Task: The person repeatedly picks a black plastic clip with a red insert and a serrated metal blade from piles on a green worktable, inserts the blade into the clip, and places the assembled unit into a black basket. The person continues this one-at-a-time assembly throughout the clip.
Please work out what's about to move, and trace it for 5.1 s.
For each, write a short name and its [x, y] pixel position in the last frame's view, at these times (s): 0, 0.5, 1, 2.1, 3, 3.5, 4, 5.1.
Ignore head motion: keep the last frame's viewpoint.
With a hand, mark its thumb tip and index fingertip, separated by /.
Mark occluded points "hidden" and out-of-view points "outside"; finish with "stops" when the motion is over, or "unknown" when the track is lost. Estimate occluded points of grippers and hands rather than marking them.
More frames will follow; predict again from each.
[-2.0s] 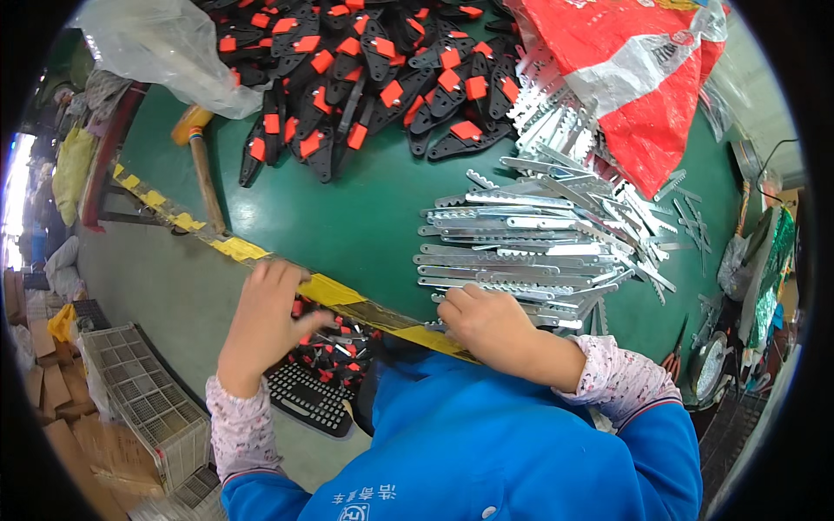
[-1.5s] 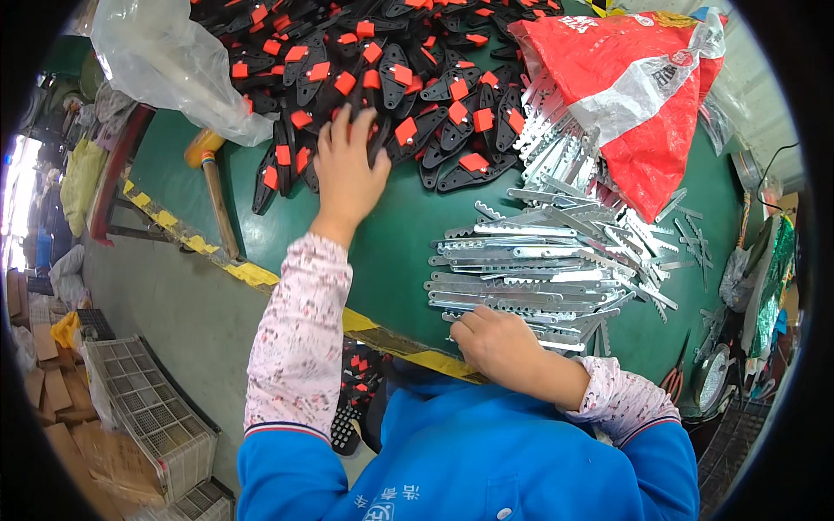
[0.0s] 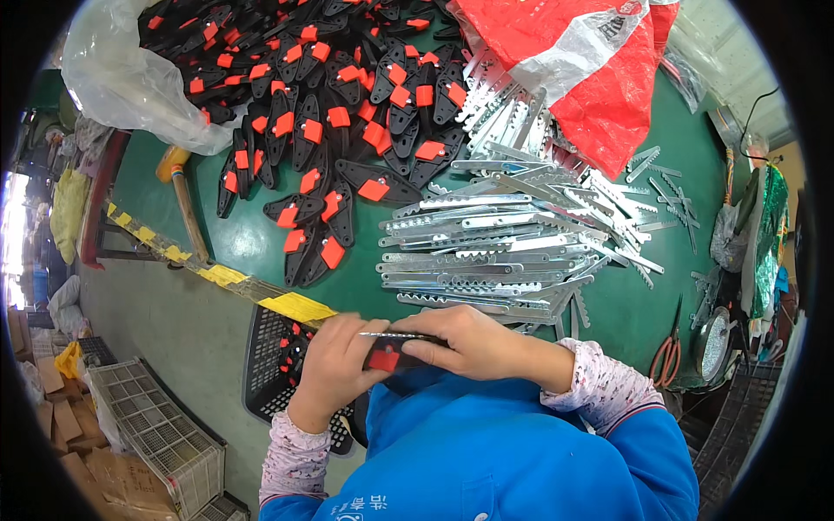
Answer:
black clip with red insert: [388, 354] [350, 333] [390, 369] [372, 347] stops
black clip with red insert: [298, 249] [298, 249] [298, 249] [314, 271] [357, 326] [391, 347] [363, 321] [363, 321]
black clip with red insert: [326, 255] [326, 255] [326, 255] [326, 255] [326, 255] [326, 255] [340, 264] [348, 302]
serrated metal blade: [401, 336] [418, 317] [442, 364] [440, 348] stops
serrated metal blade: hidden hidden hidden [443, 313] [425, 326] [427, 321] stops
serrated metal blade: hidden hidden hidden hidden hidden hidden [415, 257] [438, 294]
left hand: [392, 362]/[378, 320] [367, 347]/[345, 310] [380, 380]/[389, 341] [325, 284]/[305, 257] [354, 349]/[360, 301] [396, 364]/[398, 318] [358, 283]/[338, 243] [343, 318]/[355, 275]
right hand: [411, 342]/[400, 325] [437, 322]/[437, 316] [439, 373]/[451, 357] [463, 327]/[462, 312] [449, 337]/[450, 324] [411, 368]/[410, 331] [449, 266]/[441, 257] [426, 291]/[423, 290]

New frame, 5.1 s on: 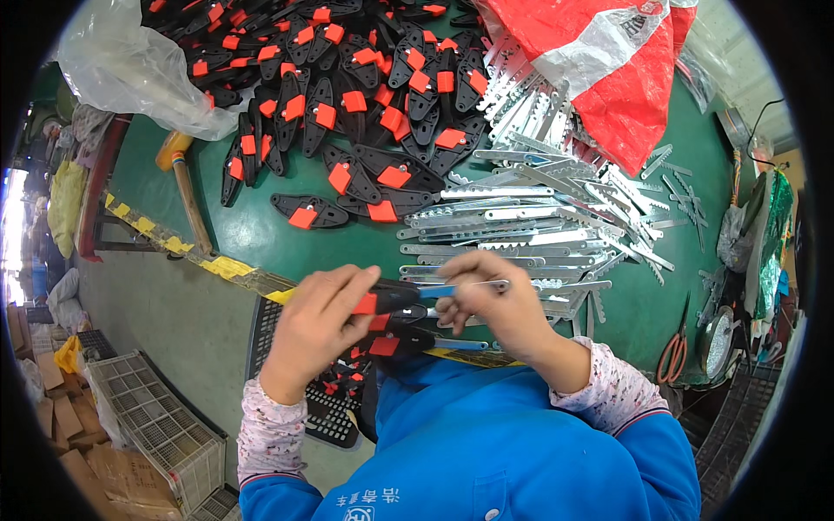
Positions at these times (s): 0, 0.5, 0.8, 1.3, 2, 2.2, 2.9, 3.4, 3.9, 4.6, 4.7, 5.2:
black clip with red insert: [384, 206] [384, 206] [384, 206] [353, 242] [349, 269] [339, 268] [347, 274] [353, 283] [356, 286] [360, 291] stops
black clip with red insert: [396, 171] [396, 171] [396, 171] [396, 171] [396, 171] [396, 171] [396, 171] [393, 170] [369, 263] [343, 266] stops
serrated metal blade: [459, 288] [418, 288] [398, 280] [400, 286] [403, 294] stops
serrated metal blade: hidden hidden hidden hidden [439, 200] [436, 199] [404, 253] [401, 273] [405, 281] stops
serrated metal blade: hidden hidden hidden hidden hidden hidden hidden hidden [407, 224] [463, 188] [462, 195] [451, 213]
left hand: [357, 313]/[372, 268] [401, 313]/[377, 256] [386, 307]/[363, 261] [365, 272]/[346, 234] [361, 291]/[346, 237] [351, 288]/[335, 232] [351, 294]/[339, 241] [356, 307]/[361, 260] [367, 284]/[364, 225] [355, 288]/[339, 232] [358, 289]/[342, 233] [353, 294]/[337, 236]
right hand: [448, 285]/[443, 284] [422, 269]/[409, 263] [399, 258]/[394, 244] [362, 267]/[387, 248] [462, 207]/[459, 201] [457, 208]/[456, 204] [410, 261]/[399, 228] [390, 236]/[397, 191] [408, 251]/[405, 226] [460, 172]/[465, 157] [475, 164]/[481, 151] [457, 199]/[461, 191]

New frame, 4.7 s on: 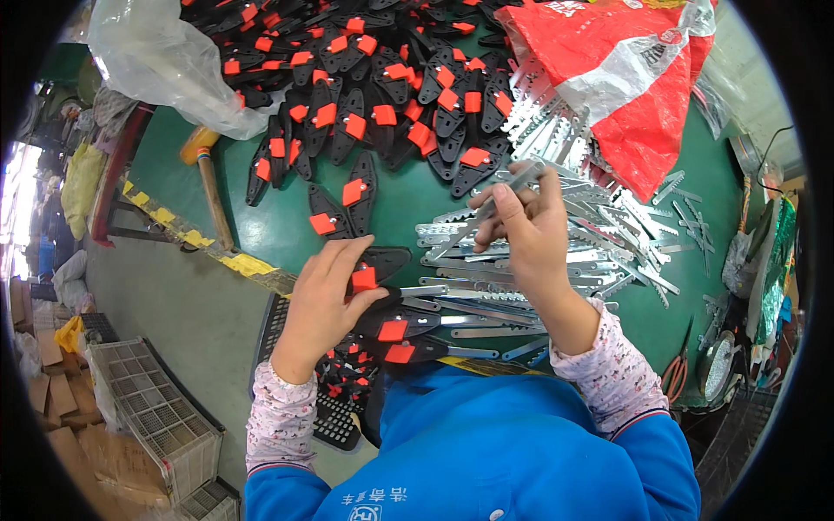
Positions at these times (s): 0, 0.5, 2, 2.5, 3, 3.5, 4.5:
black clip with red insert: [328, 218] [328, 218] [328, 218] [343, 257] [372, 307] [406, 338] [390, 330]
serrated metal blade: [485, 212] [473, 229] hidden hidden hidden hidden hidden
serrated metal blade: hidden hidden [521, 349] [522, 349] [435, 299] [441, 308] [450, 325]
left hand: [378, 295]/[367, 240] [373, 300]/[362, 243] [328, 344]/[320, 311] [335, 276]/[339, 235] [374, 326]/[368, 283] [391, 354]/[409, 312] [369, 206]/[337, 199]
right hand: [499, 185]/[504, 172] [480, 217]/[484, 209] [529, 344]/[531, 333] [537, 353]/[534, 340] [452, 313]/[450, 297] [449, 349]/[456, 329] [470, 279]/[469, 262]

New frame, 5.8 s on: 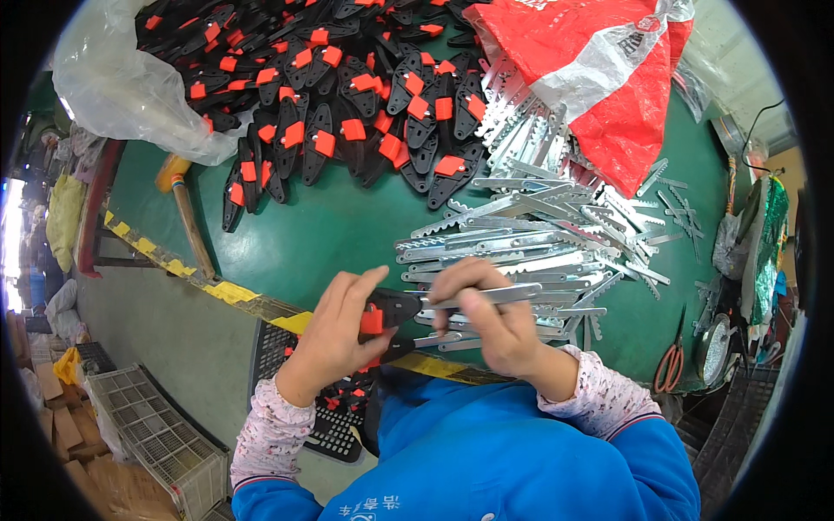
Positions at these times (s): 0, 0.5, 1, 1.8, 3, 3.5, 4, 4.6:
black clip with red insert: [379, 313] [382, 322] [354, 324] [356, 334] stops
black clip with red insert: [452, 171] [452, 171] [449, 173] [343, 271] [352, 302] hidden hidden hidden
black clip with red insert: hidden hidden hidden hidden hidden [412, 217] [374, 258] [352, 301]
serrated metal blade: [482, 296] [452, 311] [414, 321] stops
serrated metal blade: hidden [451, 222] [451, 222] [417, 222] [410, 285] hidden hidden hidden
serrated metal blade: hidden hidden hidden hidden hidden [509, 184] [475, 192] [453, 230]
left hand: [381, 328]/[378, 272] [395, 337]/[384, 294] [369, 339]/[364, 301] [357, 289]/[336, 241] [362, 320]/[360, 280] [380, 264]/[378, 199] [368, 281]/[379, 212] [355, 316]/[352, 267]
right hand: [468, 292]/[439, 292] [417, 317]/[382, 291] [464, 175]/[456, 161] [436, 225]/[435, 221] [417, 174]/[401, 144] [431, 263]/[409, 238] [488, 198]/[482, 190] [473, 197]/[472, 173]

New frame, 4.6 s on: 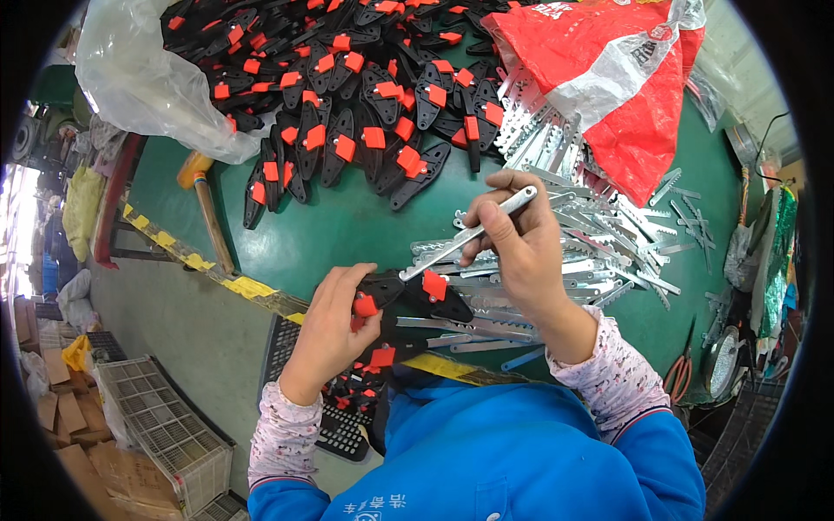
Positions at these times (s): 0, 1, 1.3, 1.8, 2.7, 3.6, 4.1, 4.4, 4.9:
black clip with red insert: [369, 298] [352, 281] [352, 281] hidden hidden hidden hidden hidden hidden
black clip with red insert: [435, 293] [423, 287] [403, 312] [367, 297] [368, 291] hidden hidden hidden hidden
black clip with red insert: [417, 171] [417, 171] [417, 171] [417, 171] [417, 171] [417, 171] [401, 192] [384, 274] [361, 282]
serrated metal blade: [468, 233] [431, 271] [424, 277] [424, 277] hidden hidden hidden hidden hidden
serrated metal blade: hidden [457, 245] [457, 245] [451, 243] [421, 275] hidden hidden hidden hidden
left hand: [371, 314]/[369, 266] [385, 350]/[386, 313] [391, 327]/[400, 289] [365, 317]/[364, 270] [376, 315]/[366, 261] [403, 366]/[392, 281] [354, 352]/[335, 303] [389, 297]/[381, 245] [371, 299]/[357, 250]
right hand: [488, 202]/[488, 179] [431, 310]/[429, 275] [412, 319]/[418, 302] [458, 240]/[459, 236] [440, 272]/[407, 232] [403, 307]/[406, 281] [413, 210]/[425, 184] [409, 256]/[418, 250] [439, 231]/[441, 224]

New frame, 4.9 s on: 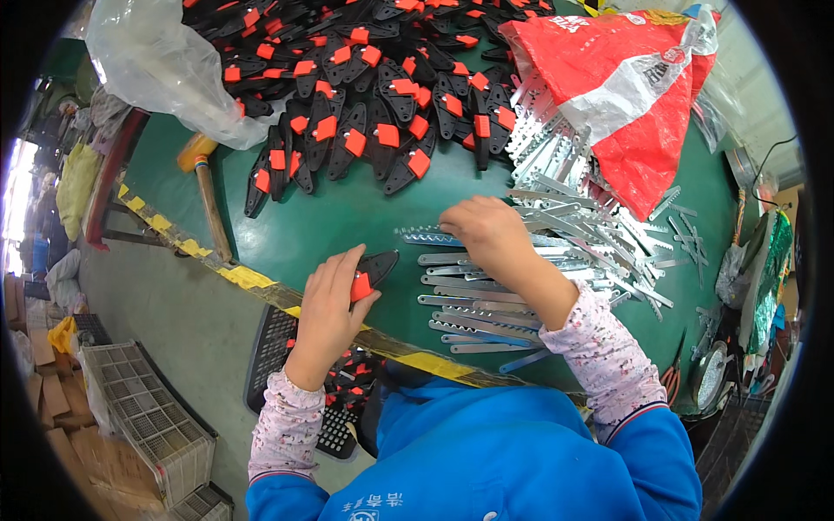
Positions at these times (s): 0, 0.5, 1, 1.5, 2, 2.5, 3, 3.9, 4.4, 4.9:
black clip with red insert: [365, 279] [359, 276] [362, 291] [359, 303] [354, 315] stops
black clip with red insert: [412, 164] [412, 164] [412, 164] [414, 159] [374, 228] [347, 260] [365, 270] [363, 284] [356, 294] [356, 294]
black clip with red insert: [384, 138] [384, 138] [384, 138] [384, 138] [384, 138] [384, 138] [384, 138] [384, 138] [375, 206] [364, 241]
serrated metal blade: [430, 231] [420, 256] [412, 274] [410, 280] [416, 297] stops
serrated metal blade: hidden hidden hidden hidden [424, 240] [414, 227] [420, 256] [420, 265] stops
serrated metal blade: hidden hidden hidden hidden hidden [411, 220] [397, 244] [404, 236] [436, 197] [431, 237]
left hand: [372, 296]/[361, 246] [364, 296]/[355, 249] [375, 309]/[363, 266] [380, 320]/[364, 285] [373, 234]/[350, 202] [358, 280]/[346, 236] [368, 290]/[363, 243] [381, 299]/[370, 258] [371, 227]/[370, 183] [361, 267]/[372, 218]
right hand: [445, 232]/[446, 225] [438, 257]/[439, 249] [395, 296]/[408, 266] [392, 217]/[390, 207] [420, 248]/[415, 227] [429, 230]/[432, 227] [420, 249]/[423, 235] [418, 241]/[417, 228] [452, 213]/[449, 201] [446, 245]/[445, 236]

